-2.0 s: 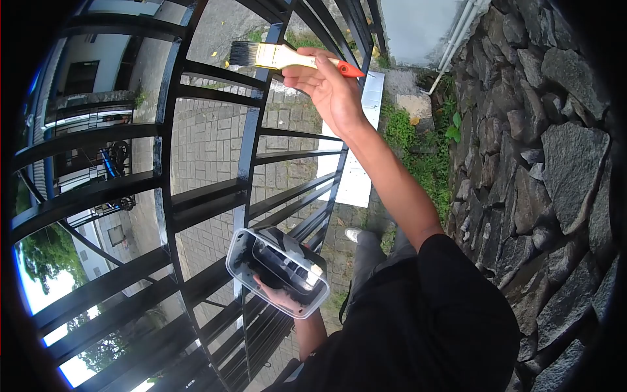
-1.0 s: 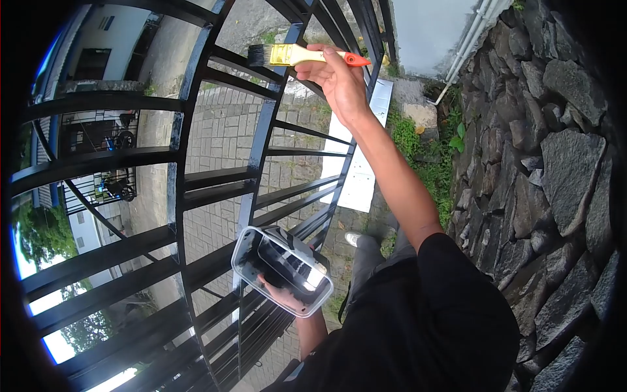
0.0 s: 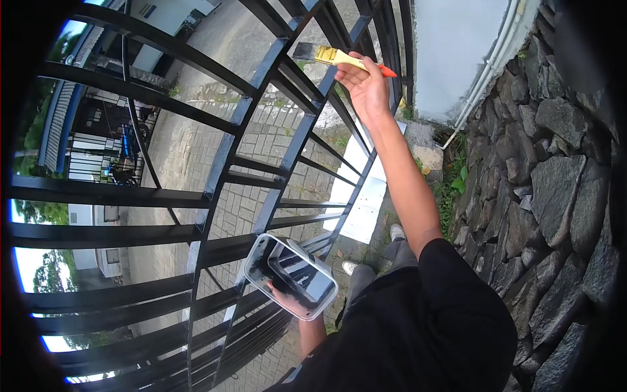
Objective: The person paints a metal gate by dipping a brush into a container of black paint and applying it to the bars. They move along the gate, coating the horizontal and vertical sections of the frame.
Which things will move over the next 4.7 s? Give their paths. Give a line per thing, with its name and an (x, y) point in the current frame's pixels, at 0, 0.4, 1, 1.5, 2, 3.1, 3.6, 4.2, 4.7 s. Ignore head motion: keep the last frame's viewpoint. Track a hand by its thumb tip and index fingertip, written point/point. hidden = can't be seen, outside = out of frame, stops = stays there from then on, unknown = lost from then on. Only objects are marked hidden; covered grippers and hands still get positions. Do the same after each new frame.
paintbrush with yellow and orange handle: (340, 59) (339, 67) (389, 135) (353, 141) (341, 133) (376, 120) (394, 95) (428, 111) (434, 27)
clear plastic container of black paint: (291, 276) (290, 284) (294, 292) (298, 289) (293, 293) (289, 292) (287, 298) stops
left hand: (267, 280)/(283, 259) (268, 291)/(284, 270) (274, 309)/(277, 289) (281, 306)/(284, 288) (276, 308)/(278, 291) (276, 310)/(277, 293) (277, 317)/(277, 299) (278, 318)/(278, 305) (273, 318)/(276, 298)
right hand: (366, 60)/(349, 56) (365, 67)/(349, 64) (395, 136)/(391, 128) (381, 136)/(367, 129) (364, 137)/(350, 119) (397, 113)/(382, 106) (407, 106)/(404, 87) (423, 100)/(407, 97) (470, 40)/(440, 23)

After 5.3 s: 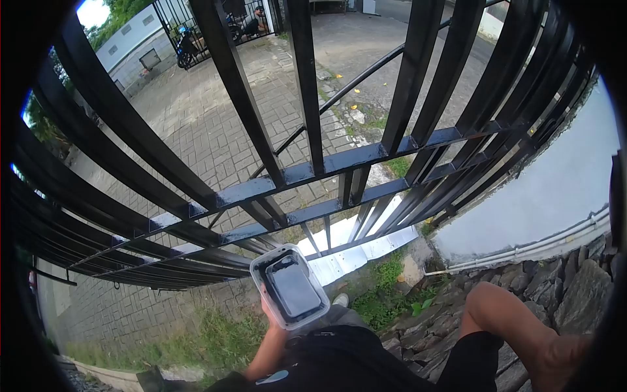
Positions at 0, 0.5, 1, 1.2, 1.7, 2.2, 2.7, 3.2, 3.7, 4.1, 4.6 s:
paintbrush with yellow and orange handle: hidden hidden hidden hidden (437, 256) (365, 259) (348, 252) (335, 261) (338, 257) (335, 262) (340, 277)
clear plastic container of black paint: (290, 287) (296, 284) (298, 281) (306, 282) (347, 274) (340, 274) (330, 276) (324, 278) (323, 281) (326, 279) (329, 278)
left hand: (262, 284)/(282, 272) (266, 283)/(285, 272) (271, 278)/(287, 267) (280, 277)/(295, 268) (317, 265)/(340, 262) (311, 264)/(338, 261) (302, 268)/(326, 263) (293, 271)/(319, 265) (292, 273)/(318, 266) unknown

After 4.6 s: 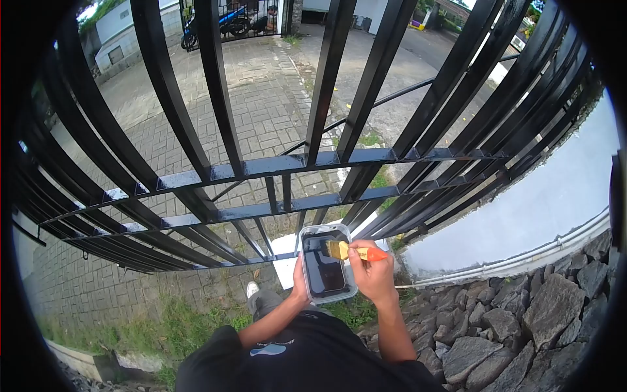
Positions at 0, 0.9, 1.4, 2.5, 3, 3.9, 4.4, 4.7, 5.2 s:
paintbrush with yellow and orange handle: (355, 252) (259, 271) (228, 266) (253, 282) (257, 279) (234, 280) (231, 282) (217, 272) (223, 271)
clear plastic container of black paint: (327, 263) (258, 283) (240, 279) (247, 281) (250, 281) (243, 274) (243, 275) (236, 275) (230, 275)
left hand: (301, 254)/(323, 251) (237, 260)/(262, 268) (221, 258)/(243, 263) (228, 260)/(252, 267) (230, 260)/(251, 265) (226, 259)/(247, 261) (224, 258)/(246, 262) (211, 258)/(233, 257) (203, 270)/(222, 263)
right hand: (352, 251)/(352, 247) (262, 269)/(264, 267) (228, 262)/(232, 260) (251, 279)/(255, 279) (256, 276)/(260, 276) (228, 281)/(233, 278) (229, 281)/(232, 278) (214, 268)/(218, 265) (218, 267)/(221, 265)

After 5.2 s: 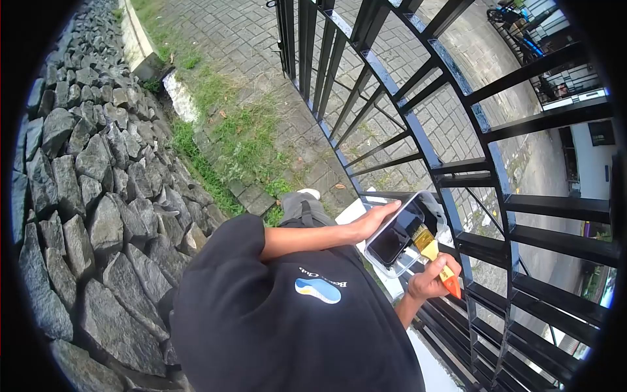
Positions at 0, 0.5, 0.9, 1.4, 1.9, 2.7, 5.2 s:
paintbrush with yellow and orange handle: (437, 259) (446, 286) (446, 316) (452, 335) (458, 335) (458, 329) (435, 271)
clear plastic container of black paint: (405, 234) (411, 259) (419, 284) (425, 299) (431, 292) (437, 275) hidden
left hand: (397, 201)/(408, 217) (405, 230)/(417, 242) (419, 259)/(427, 270) (433, 278)/(436, 288) (439, 277)/(438, 283) (430, 268)/(430, 273) unknown
right hand: (442, 255)/(440, 252) (447, 283)/(448, 280) (447, 315)/(448, 312) (456, 333)/(453, 332) (464, 336)/(460, 331) (461, 330)/(459, 324) (441, 271)/(449, 270)

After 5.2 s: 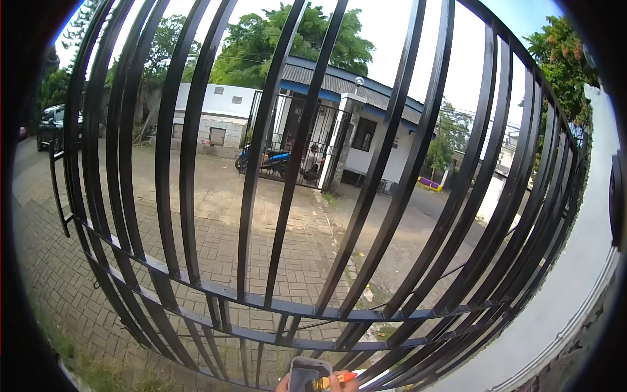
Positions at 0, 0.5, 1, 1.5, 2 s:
paintbrush with yellow and orange handle: (331, 380) (240, 378) (231, 376) (246, 384) outside
right hand: (333, 376)/(337, 371) (243, 380)/(243, 380) (235, 374)/(232, 376) (242, 384)/(247, 382) outside/(262, 391)

